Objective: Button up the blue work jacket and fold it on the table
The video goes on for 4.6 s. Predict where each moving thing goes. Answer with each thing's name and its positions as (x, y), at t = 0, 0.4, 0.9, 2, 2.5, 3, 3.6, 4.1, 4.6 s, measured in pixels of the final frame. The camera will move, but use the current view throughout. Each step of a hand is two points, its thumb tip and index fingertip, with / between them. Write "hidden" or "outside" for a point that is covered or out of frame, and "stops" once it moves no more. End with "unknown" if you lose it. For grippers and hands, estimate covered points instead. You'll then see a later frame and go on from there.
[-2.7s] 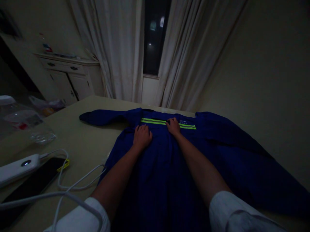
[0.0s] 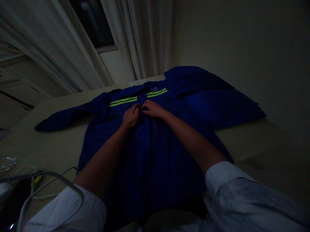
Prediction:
blue work jacket with neon stripes: (146, 135) (147, 136) (146, 135) (147, 115) (148, 129) (153, 133) (147, 133) (150, 131) (150, 139)
right hand: (143, 112)/(140, 110) (143, 112)/(141, 109) (142, 112)/(142, 109) (141, 113)/(142, 111) (141, 113)/(142, 111) (142, 111)/(143, 110) (142, 116)/(143, 116) (166, 213)/(169, 213) (166, 211)/(163, 202)

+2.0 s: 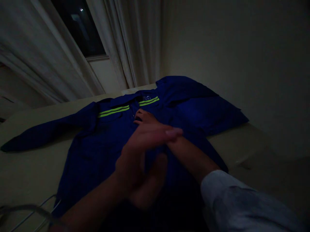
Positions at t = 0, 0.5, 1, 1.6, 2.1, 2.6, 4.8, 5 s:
blue work jacket with neon stripes: (140, 124) (141, 139) (147, 143) (141, 143) (143, 143) (144, 152) hidden (144, 147)
right hand: (134, 122)/(135, 120) (134, 122)/(135, 120) (135, 121)/(136, 119) (135, 126)/(136, 126) outside outside/(161, 226) (174, 145)/(173, 140) (176, 143)/(174, 137)

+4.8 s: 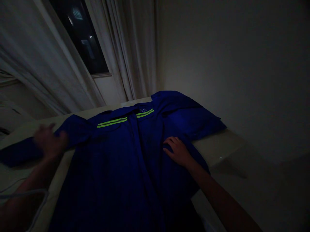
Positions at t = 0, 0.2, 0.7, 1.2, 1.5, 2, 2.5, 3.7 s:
blue work jacket with neon stripes: hidden (138, 149) (139, 157) (139, 157) (138, 161) (139, 164) stops
right hand: (164, 148)/(163, 144) (165, 146)/(163, 141) outside/(155, 228) (162, 223)/(156, 221) (163, 227)/(158, 226) (165, 228)/(156, 226) (164, 224)/(159, 226) (161, 231)/(158, 231)

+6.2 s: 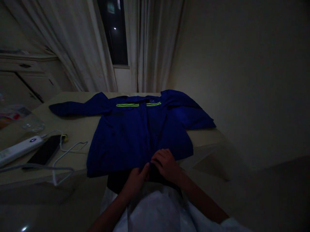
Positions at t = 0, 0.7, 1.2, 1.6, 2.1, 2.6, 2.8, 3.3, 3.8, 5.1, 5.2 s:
blue work jacket with neon stripes: (144, 128) (145, 132) (146, 134) (143, 128) (143, 128) stops
left hand: (151, 163)/(148, 175) (155, 174)/(153, 177) unknown
right hand: (151, 161)/(152, 161) (148, 123)/(149, 123) (143, 103)/(143, 104) (141, 103)/(141, 101) (154, 157)/(158, 153) (152, 166)/(149, 164) stops

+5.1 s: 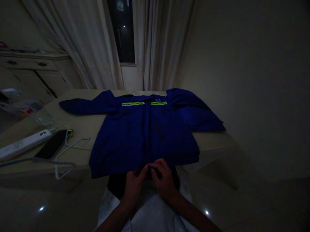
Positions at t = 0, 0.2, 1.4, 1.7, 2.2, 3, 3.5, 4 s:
left hand: (149, 165)/(148, 166) (149, 165)/(149, 164) (148, 165)/(147, 172) (152, 178)/(148, 186) (151, 142)/(150, 137) (139, 114)/(136, 110) stops
right hand: (153, 169)/(148, 165) (153, 169)/(148, 165) (176, 152)/(166, 147) (167, 155)/(165, 153) (167, 153)/(169, 149) (144, 103)/(144, 102) (151, 97)/(149, 96) (194, 101)/(203, 102)

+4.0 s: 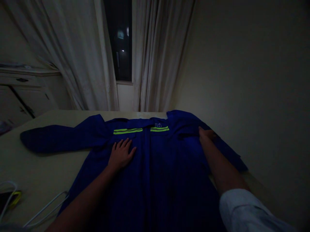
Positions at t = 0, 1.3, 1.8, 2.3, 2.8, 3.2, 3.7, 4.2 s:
blue work jacket with neon stripes: (150, 162) (145, 161) (147, 161) (146, 161) (145, 162) (144, 162) stops
right hand: (200, 127)/(210, 128) (145, 124)/(144, 123) (141, 126)/(140, 122) (141, 124)/(142, 121) (141, 124)/(140, 124) (139, 125)/(138, 127) (143, 125)/(140, 124) (142, 126)/(139, 126)

